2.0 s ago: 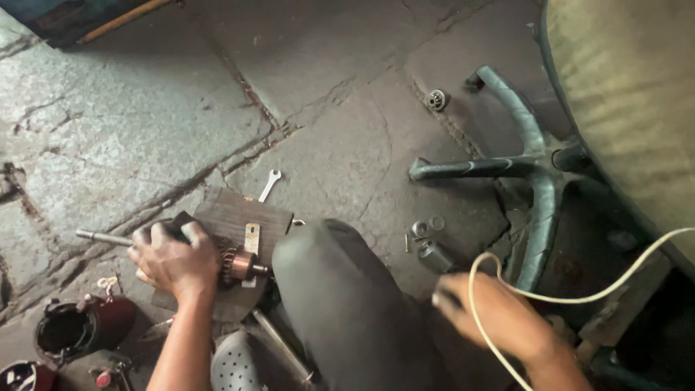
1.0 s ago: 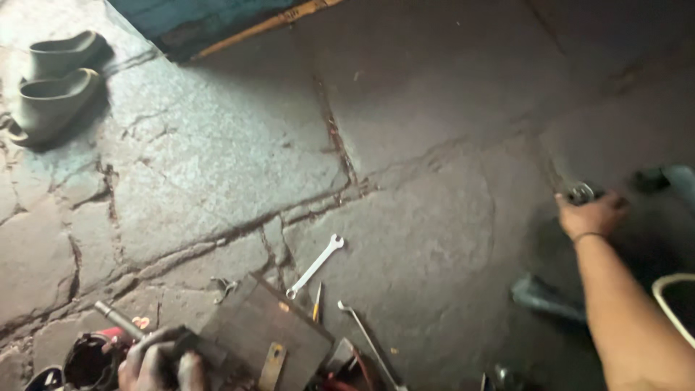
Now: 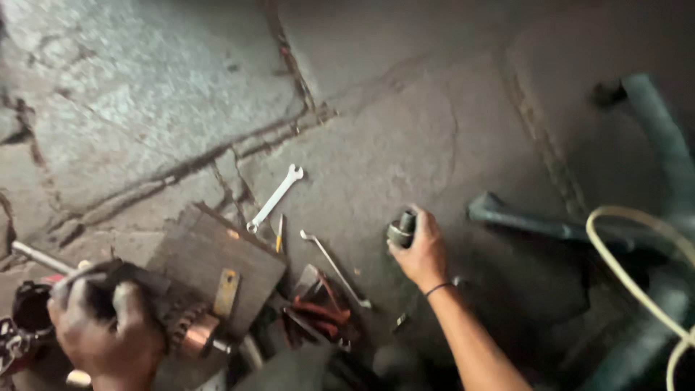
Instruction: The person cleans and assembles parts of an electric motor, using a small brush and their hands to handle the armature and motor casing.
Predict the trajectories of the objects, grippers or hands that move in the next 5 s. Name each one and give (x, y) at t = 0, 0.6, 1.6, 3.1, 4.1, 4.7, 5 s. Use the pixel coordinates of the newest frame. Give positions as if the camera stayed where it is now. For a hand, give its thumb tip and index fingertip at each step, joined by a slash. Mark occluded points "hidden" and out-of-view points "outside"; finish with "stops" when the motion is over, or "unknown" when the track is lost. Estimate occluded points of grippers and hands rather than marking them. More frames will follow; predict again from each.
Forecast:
motor armature with copper commutator: (136, 306) (144, 320) (150, 318) (172, 299) (168, 305) stops
dark piece of sandpaper: (136, 279) (141, 286) (144, 279) (164, 261) stops
round metal drive gear with sleeve: (401, 232) (401, 279) stops
small metal collar: hidden hidden (524, 308) (448, 267) stops
flat metal washer: (483, 301) (483, 301) (483, 301) (488, 282) (460, 286) (445, 285) (444, 284)
left hand: (124, 294)/(121, 289) (126, 302)/(136, 299) (136, 295)/(139, 286) (153, 291)/(141, 285) stops
right hand: (389, 236)/(412, 202) (416, 294)/(439, 270) (525, 291)/(528, 289) (492, 272)/(500, 269) (448, 267)/(469, 266) (439, 279)/(454, 261) (438, 280)/(457, 258)

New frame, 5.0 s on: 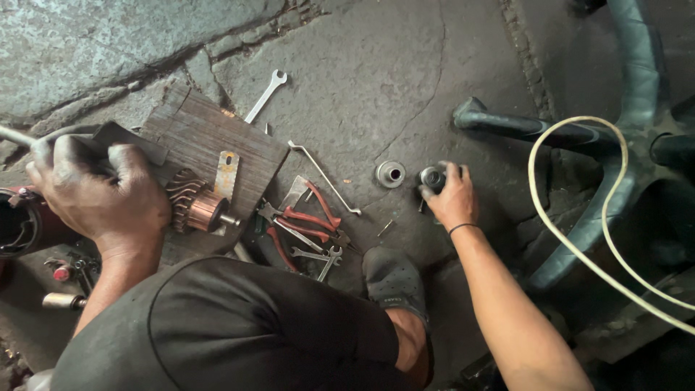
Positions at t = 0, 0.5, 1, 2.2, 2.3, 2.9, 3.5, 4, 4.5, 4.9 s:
motor armature with copper commutator: (141, 189) (139, 187) (139, 189) (144, 187) (144, 187) (148, 187) (151, 189) (151, 189) (188, 194) (182, 189)
dark piece of sandpaper: (130, 142) (129, 142) (129, 143) (129, 145) (129, 145) (131, 142) (134, 142) (133, 141) (176, 142) (173, 139)
flat metal washer: (433, 176) (456, 182) (444, 183) (442, 179) (438, 178) (435, 176) (435, 177) (433, 177) hidden hidden
left hand: (116, 170)/(108, 167) (116, 172)/(103, 167) (118, 171)/(102, 162) (125, 162)/(105, 159) (124, 166)/(105, 161) (124, 165)/(105, 160) (124, 165)/(106, 154) (124, 163)/(106, 153) (172, 148)/(158, 142) (168, 147)/(153, 141)
right hand: (422, 188)/(442, 164) (468, 178)/(468, 172) (458, 183)/(457, 178) (450, 181)/(451, 172) (447, 179)/(447, 171) (445, 178)/(445, 171) (447, 178)/(446, 172) (421, 193)/(443, 154) (462, 182)/(478, 165) (256, 224)/(260, 149)

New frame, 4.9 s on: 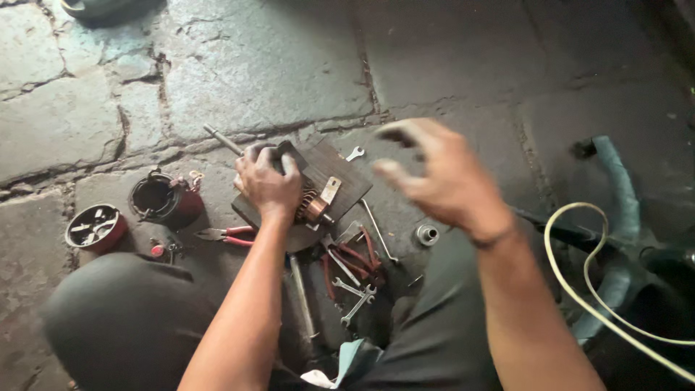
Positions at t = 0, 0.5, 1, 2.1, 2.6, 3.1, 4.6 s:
motor armature with copper commutator: (285, 187) (273, 183) (275, 188) (273, 175) (273, 174) (274, 174) (276, 169)
dark piece of sandpaper: (290, 153) (280, 146) (316, 143) (322, 178) (344, 169) (328, 187) (325, 192)
left hand: (287, 157)/(277, 153) (283, 156)/(273, 151) (290, 161)/(273, 152) (272, 203)/(280, 152) (284, 209)/(283, 144) (282, 205)/(284, 148) (282, 206)/(291, 147)
right hand: (380, 166)/(385, 135) (277, 156)/(274, 130) (311, 155)/(313, 145) (324, 184)/(315, 177) (329, 174)/(332, 170) (321, 191)/(324, 185) (316, 195)/(325, 189)

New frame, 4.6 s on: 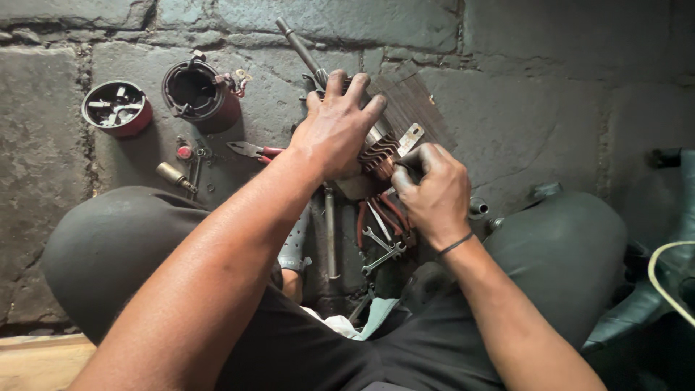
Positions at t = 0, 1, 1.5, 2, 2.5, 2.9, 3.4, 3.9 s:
motor armature with copper commutator: (356, 119) (355, 121) (356, 123) (357, 122) (356, 120) (356, 120) (357, 121) (352, 105)
dark piece of sandpaper: (408, 167) (419, 168) (426, 178) (426, 168) (432, 168) (426, 169) (419, 153) (423, 139)
left hand: (345, 162)/(380, 97) (343, 164)/(379, 98) (343, 165)/(380, 97) (345, 164)/(378, 97) (343, 165)/(378, 97) (344, 163)/(379, 96) (381, 172)/(390, 87) (405, 167)/(416, 124)
right hand: (396, 167)/(409, 164) (404, 171)/(413, 165) (424, 156)/(420, 154) (434, 149)/(417, 147) (442, 154)/(425, 149) (430, 159)/(426, 150) (425, 153)/(428, 135) (430, 143)/(440, 102)

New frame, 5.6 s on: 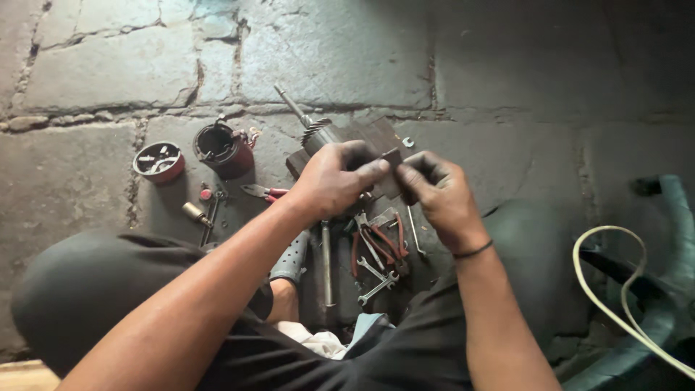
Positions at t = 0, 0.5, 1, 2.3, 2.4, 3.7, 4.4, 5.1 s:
motor armature with copper commutator: (326, 143) (326, 143) (326, 143) (329, 158) (330, 156) (332, 155) stops
dark piece of sandpaper: (394, 176) (386, 180) (377, 174) (383, 189) (382, 189) (366, 191) (412, 187) (389, 195)
left hand: (388, 163)/(384, 163) (379, 178)/(381, 179) (369, 174)/(372, 174) (343, 122)/(286, 105) (343, 122)/(290, 101) (344, 125)/(325, 125) stops
right hand: (403, 169)/(399, 176) (398, 174)/(396, 159) (385, 171)/(384, 162) (375, 187)/(378, 188) (373, 187)/(378, 189) (357, 188)/(366, 189) (408, 186)/(409, 188) (391, 191)/(386, 184)

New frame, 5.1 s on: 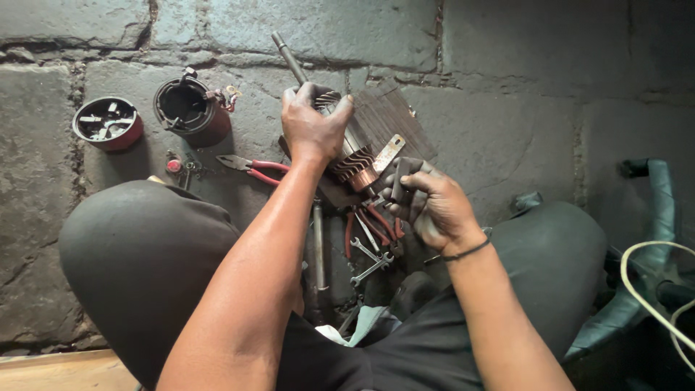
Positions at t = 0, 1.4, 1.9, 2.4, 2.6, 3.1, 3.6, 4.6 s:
dark piece of sandpaper: (404, 182) (391, 186) (387, 183) (385, 181) (383, 177) (385, 179) (379, 170) (387, 181)
right hand: (407, 178)/(400, 169) (402, 187)/(403, 188) (379, 182)/(384, 174) (376, 181)/(384, 179) (375, 181)/(385, 176) (376, 180)/(384, 175) (368, 173)/(378, 166) (376, 183)/(386, 178)

